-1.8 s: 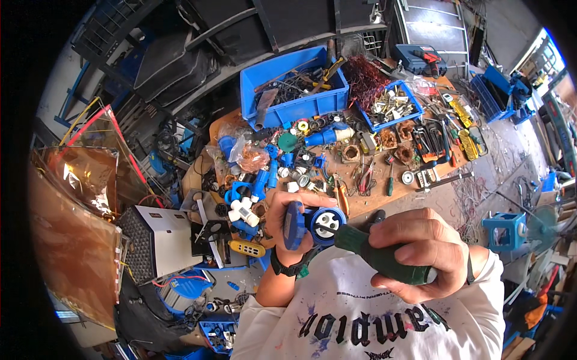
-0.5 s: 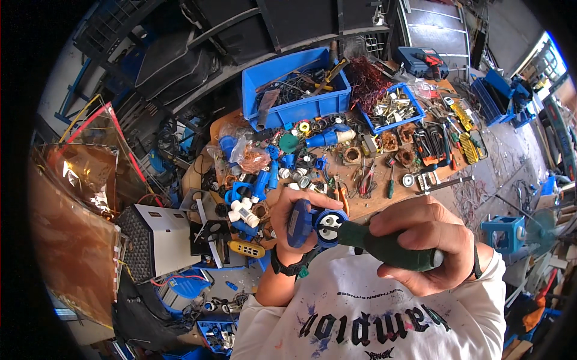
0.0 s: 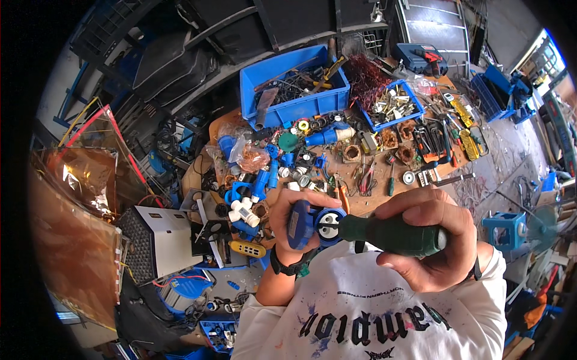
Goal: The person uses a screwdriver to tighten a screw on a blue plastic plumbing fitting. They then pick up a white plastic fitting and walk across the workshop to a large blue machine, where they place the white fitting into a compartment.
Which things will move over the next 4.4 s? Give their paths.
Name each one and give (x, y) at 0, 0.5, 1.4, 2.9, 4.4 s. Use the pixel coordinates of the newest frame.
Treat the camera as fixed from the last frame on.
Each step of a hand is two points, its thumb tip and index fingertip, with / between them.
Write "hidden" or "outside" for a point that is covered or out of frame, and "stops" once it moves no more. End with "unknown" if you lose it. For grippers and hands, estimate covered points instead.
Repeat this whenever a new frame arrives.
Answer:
blue industrial socket with flip lid and white insert: (325, 225) (323, 224) (325, 226) (326, 225) (310, 228)
green-handled screwdriver: (380, 233) (384, 244) (381, 240) (383, 230) (426, 230)
left hand: (322, 233)/(310, 201) (313, 227)/(305, 204) (315, 235)/(302, 205) (320, 235)/(305, 205) (280, 265)/(278, 212)
right hand: (375, 267)/(392, 229) (383, 279)/(399, 250) (385, 267)/(390, 241) (395, 263)/(397, 229) (437, 262)/(481, 241)

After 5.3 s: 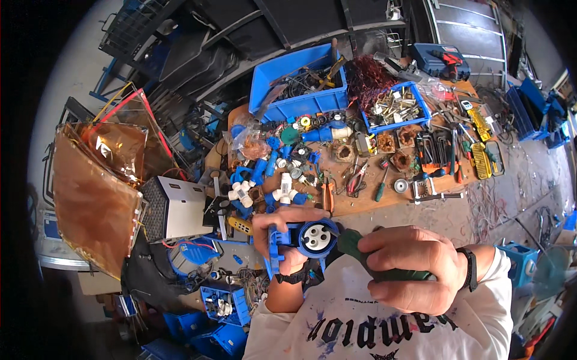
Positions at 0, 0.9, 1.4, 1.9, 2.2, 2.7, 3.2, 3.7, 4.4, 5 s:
blue industrial socket with flip lid and white insert: (311, 238) (362, 249) (368, 249) (359, 245) (341, 238) (293, 217) (256, 204) (251, 201) (250, 202) (242, 207)
green-handled screwdriver: (368, 256) (441, 263) (439, 265) (424, 247) (399, 235) (329, 200) (263, 198) (259, 196) (254, 202) (249, 214)
left hand: (286, 276)/(280, 220) (339, 301)/(324, 232) (353, 299)/(329, 233) (348, 294)/(324, 231) (334, 250)/(309, 226) (290, 228)/(277, 203) (246, 206)/(253, 190) (243, 200)/(251, 184) (238, 201)/(249, 184) (234, 205)/(242, 189)
right hand: (374, 294)/(370, 284) (435, 294)/(450, 287) (438, 292)/(448, 280) (430, 269)/(439, 250) (414, 258)/(413, 240) (340, 218)/(349, 188) (276, 219)/(271, 195) (275, 217)/(258, 202) (268, 221)/(261, 196) (268, 237)/(244, 226)

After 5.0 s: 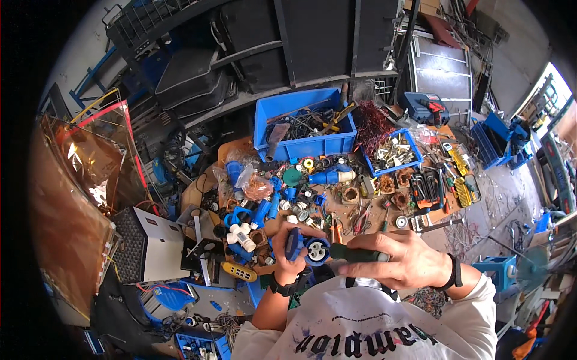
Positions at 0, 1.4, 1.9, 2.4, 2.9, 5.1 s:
blue industrial socket with flip lid and white insert: (312, 250) (313, 248) (314, 248) (315, 249) (318, 246) (428, 240)
green-handled screwdriver: (352, 255) (351, 246) (353, 241) (353, 247) (358, 238) (481, 220)
left hand: (309, 248)/(303, 230) (307, 250)/(301, 227) (312, 249)/(306, 227) (313, 249)/(307, 228) (313, 247)/(309, 226) (430, 252)/(404, 229)
right hand: (372, 273)/(358, 266) (371, 266)/(365, 246) (371, 261)/(364, 247) (370, 266)/(365, 250) (362, 258)/(370, 228) (484, 245)/(491, 220)

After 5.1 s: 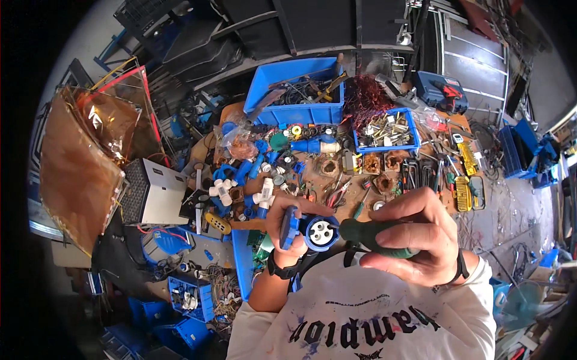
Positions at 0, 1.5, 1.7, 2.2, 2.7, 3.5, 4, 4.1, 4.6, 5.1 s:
blue industrial socket with flip lid and white insert: (316, 232) (349, 239) (349, 237) (348, 235) (343, 232) (319, 225) (281, 218) (270, 213) (245, 196) (225, 190)
green-handled screwdriver: (367, 234) (420, 263) (417, 243) (421, 259) (406, 238) (377, 222) (328, 214) (316, 208) (266, 199) (257, 194)
left hand: (296, 245)/(299, 211) (332, 252)/(325, 213) (330, 249)/(325, 214) (333, 244)/(326, 210) (333, 247)/(318, 212) (321, 227)/(300, 205) (284, 216)/(274, 201) (270, 210)/(263, 197) (251, 191)/(244, 184) (219, 194)/(221, 177)
right hand: (369, 272)/(376, 242) (432, 285)/(422, 278) (414, 271)/(426, 245) (432, 266)/(420, 259) (419, 266)/(420, 252) (394, 240)/(391, 220) (348, 231)/(340, 212) (328, 225)/(322, 197) (283, 216)/(274, 201) (256, 211)/(276, 189)

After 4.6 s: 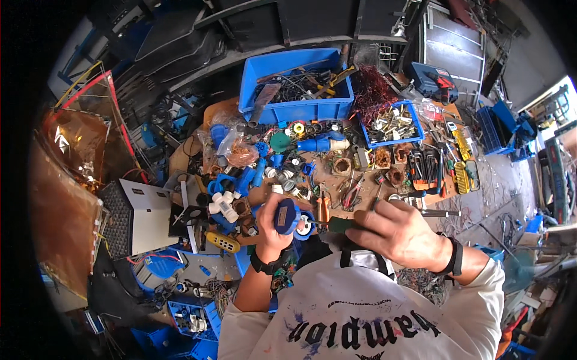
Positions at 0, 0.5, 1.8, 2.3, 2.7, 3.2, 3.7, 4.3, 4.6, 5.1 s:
blue industrial socket with flip lid and white insert: (298, 222) (284, 223) (290, 230) (261, 215) (273, 223) (272, 218) (266, 214) (294, 241) (293, 241) (284, 244)
green-handled screwdriver: (345, 226) (347, 226) (355, 267) (331, 279) (341, 307) (334, 298) (350, 283) (362, 260) (366, 265) (369, 277)
left hand: (308, 215)/(290, 206) (283, 232)/(267, 205) (261, 233)/(275, 200) (259, 219)/(277, 195) (263, 242)/(282, 208) (266, 243)/(285, 210) (262, 242)/(281, 211) (260, 237)/(277, 208) (257, 239)/(278, 209) (244, 245)/(269, 210)
right hand: (369, 241)/(359, 228) (354, 246)/(370, 217) (326, 295)/(334, 247) (326, 289)/(310, 273) (345, 327)/(323, 323) (341, 304)/(300, 293) (344, 339)/(315, 300) (358, 269)/(346, 232) (348, 295)/(348, 248) (362, 291)/(334, 270)

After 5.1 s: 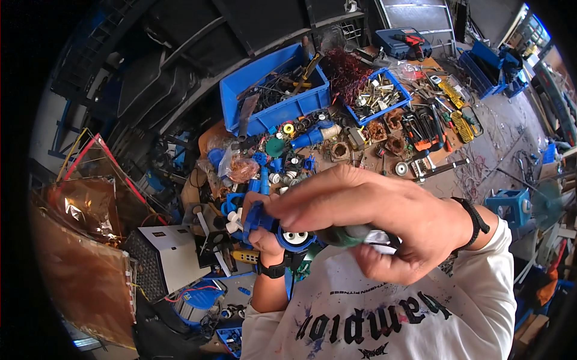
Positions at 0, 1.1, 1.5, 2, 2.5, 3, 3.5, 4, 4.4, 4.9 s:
blue industrial socket with flip lid and white insert: (288, 235) (289, 226) (288, 222) (287, 223) (286, 227) (285, 230) (286, 226) (302, 204) (317, 198) (337, 178)
green-handled screwdriver: (341, 235) (331, 215) (337, 200) (337, 235) (328, 210) (343, 229) (331, 256) (328, 175) (354, 163) (387, 148)
left hand: (248, 244)/(268, 208) (263, 245)/(268, 206) (260, 242)/(267, 201) (253, 243)/(268, 203) (254, 242)/(265, 208) (254, 246)/(262, 211) (256, 243)/(262, 208) (286, 194)/(287, 194) (305, 186)/(303, 187) (327, 163)/(316, 174)
right hand: (342, 253)/(297, 232) (343, 241)/(323, 211) (334, 249)/(324, 158) (358, 250)/(331, 225) (359, 231)/(327, 226) (344, 244)/(306, 213) (347, 242)/(338, 229) (311, 197)/(320, 170) (346, 178)/(345, 152) (386, 151)/(389, 134)

